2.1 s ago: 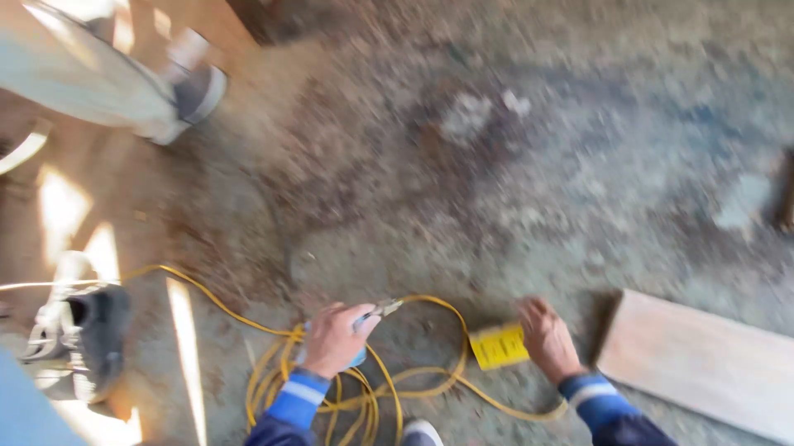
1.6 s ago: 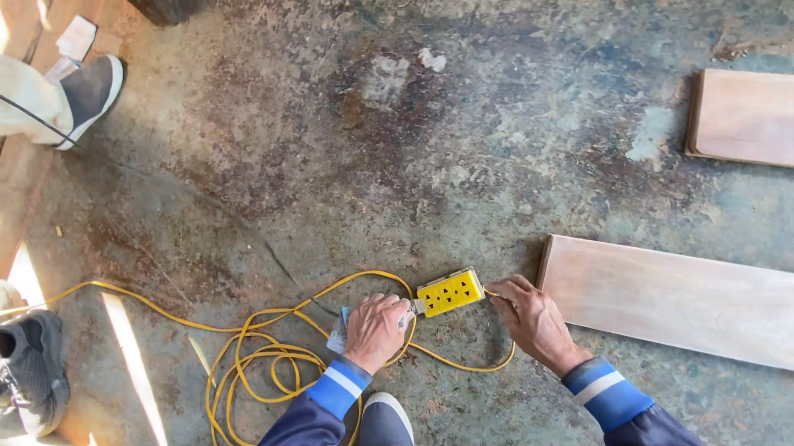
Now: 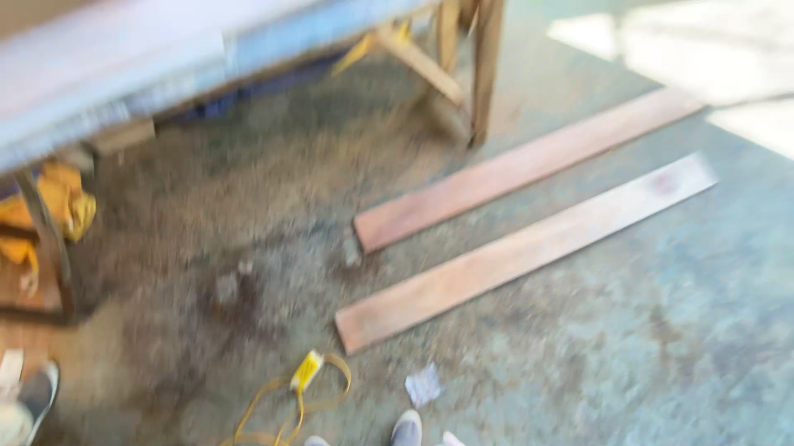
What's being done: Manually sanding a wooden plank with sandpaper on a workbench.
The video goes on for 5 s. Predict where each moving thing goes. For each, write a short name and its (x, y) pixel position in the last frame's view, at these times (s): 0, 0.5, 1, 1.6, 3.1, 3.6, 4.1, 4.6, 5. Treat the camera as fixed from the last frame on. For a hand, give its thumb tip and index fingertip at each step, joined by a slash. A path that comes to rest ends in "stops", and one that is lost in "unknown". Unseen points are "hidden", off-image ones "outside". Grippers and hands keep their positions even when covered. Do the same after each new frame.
gray and blue folded sandpaper: hidden hidden hidden (453, 37) (371, 40) (344, 50) (336, 61) (335, 51) (328, 56)

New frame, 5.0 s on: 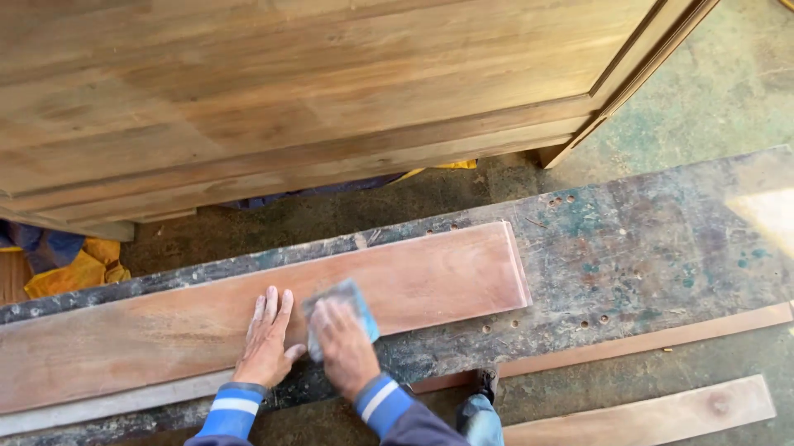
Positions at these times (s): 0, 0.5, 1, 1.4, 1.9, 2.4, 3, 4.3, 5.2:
wide reddish wooden plank: (248, 317) (248, 317) (248, 317) (248, 317) (248, 317) (248, 317) (248, 317) (248, 317) (364, 306)
gray and blue folded sandpaper: (339, 317) (357, 343) (405, 321) (352, 310) (342, 272) (349, 283) (329, 311) (416, 288) (503, 312)
left hand: (303, 349)/(289, 288) (306, 346)/(289, 290) (306, 348)/(288, 292) (303, 351)/(288, 295) (311, 339)/(272, 300) (310, 341)/(269, 301) (307, 339)/(274, 302) (291, 351)/(241, 313) (418, 246)/(403, 259)
right hand: (351, 327)/(333, 297) (362, 364)/(347, 329) (405, 335)/(390, 311) (358, 325)/(351, 293) (350, 293)/(336, 259) (361, 304)/(349, 268) (346, 331)/(319, 303) (427, 320)/(389, 292) (511, 335)/(481, 318)

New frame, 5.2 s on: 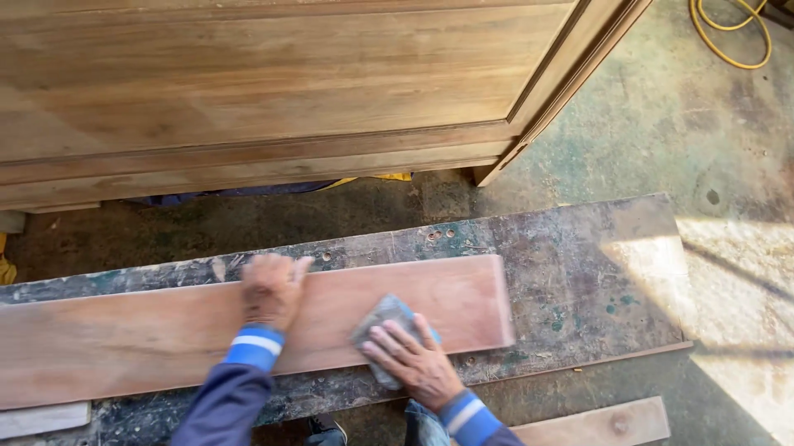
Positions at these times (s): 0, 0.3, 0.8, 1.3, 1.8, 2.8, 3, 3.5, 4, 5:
wide reddish wooden plank: (230, 328) (266, 335) (216, 319) stops
gray and blue folded sandpaper: (392, 337) (485, 333) (392, 347) (436, 334) (478, 326) (381, 296) (573, 273) (530, 290) (453, 316) (526, 330)
left hand: (309, 264)/(289, 278) (379, 282)/(361, 271) (310, 323)/(296, 276) (320, 359)/(327, 303) (324, 363)/(327, 306) (326, 366)/(330, 310) (325, 367)/(329, 311) (320, 345)/(332, 312) (309, 333)/(322, 302) (312, 339)/(319, 317)
right hand: (400, 360)/(365, 343) (488, 356)/(460, 336) (402, 366)/(382, 338) (432, 352)/(436, 318) (476, 329)/(488, 306) (382, 314)/(382, 279) (490, 288)/(501, 257) (481, 293)/(505, 278) (432, 327)/(440, 302) (519, 332)/(532, 313)

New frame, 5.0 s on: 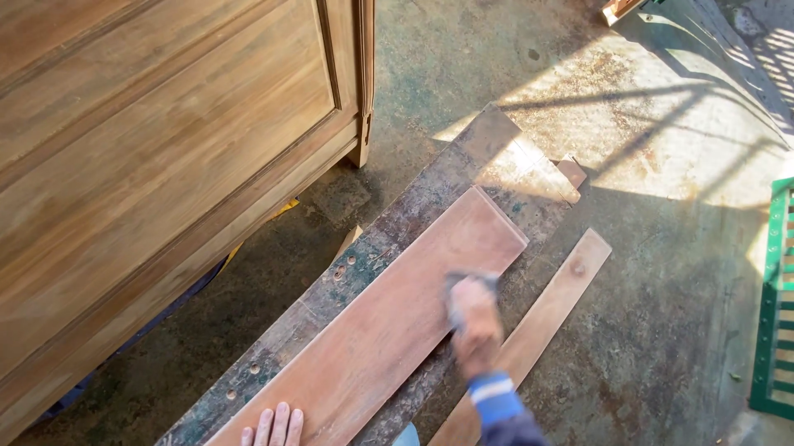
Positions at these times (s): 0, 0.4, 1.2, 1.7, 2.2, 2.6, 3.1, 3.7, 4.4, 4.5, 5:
gray and blue folded sandpaper: (470, 297) (398, 340) (398, 316) outside outside outside outside (271, 442) (382, 304) (464, 232) (378, 361)
left hand: (302, 432)/(295, 408) (309, 444)/(295, 413) outside outside outside outside outside outside outside outside outside
right hand: (467, 303)/(466, 280) (395, 349)/(395, 321) (388, 346)/(380, 318) outside outside outside outside outside/(255, 428) (380, 322)/(364, 299) (437, 254)/(431, 235) (388, 383)/(361, 355)

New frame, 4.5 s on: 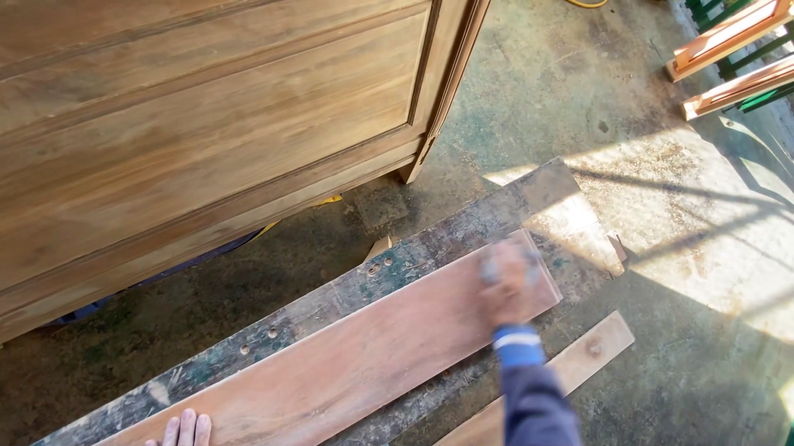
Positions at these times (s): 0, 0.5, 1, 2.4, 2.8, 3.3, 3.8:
gray and blue folded sandpaper: (509, 260) (391, 358) (282, 416) (460, 329) (427, 368) (363, 366) (310, 369)
left hand: (215, 433)/(206, 409) outside/(195, 413) outside/(191, 411) outside/(188, 412) outside/(185, 413) (229, 442)/(212, 398) outside
right hand: (476, 274)/(476, 253) (394, 382)/(379, 346) (300, 426)/(277, 396) (445, 344)/(445, 319) (421, 376)/(424, 349) (368, 390)/(365, 344) (284, 398)/(294, 362)

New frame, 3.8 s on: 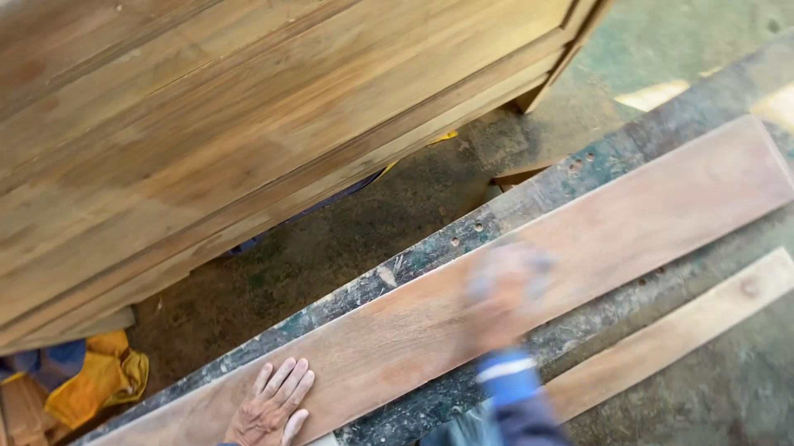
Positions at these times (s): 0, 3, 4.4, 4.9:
gray and blue folded sandpaper: (507, 276) (540, 254) (698, 160) (679, 181)
left hand: (305, 411)/(310, 373) (458, 300)/(466, 286) (487, 315)/(495, 286) (498, 312)/(490, 276)
right hand: (485, 301)/(490, 270) (533, 256)/(543, 233) (656, 214)/(647, 182) (653, 208)/(658, 186)

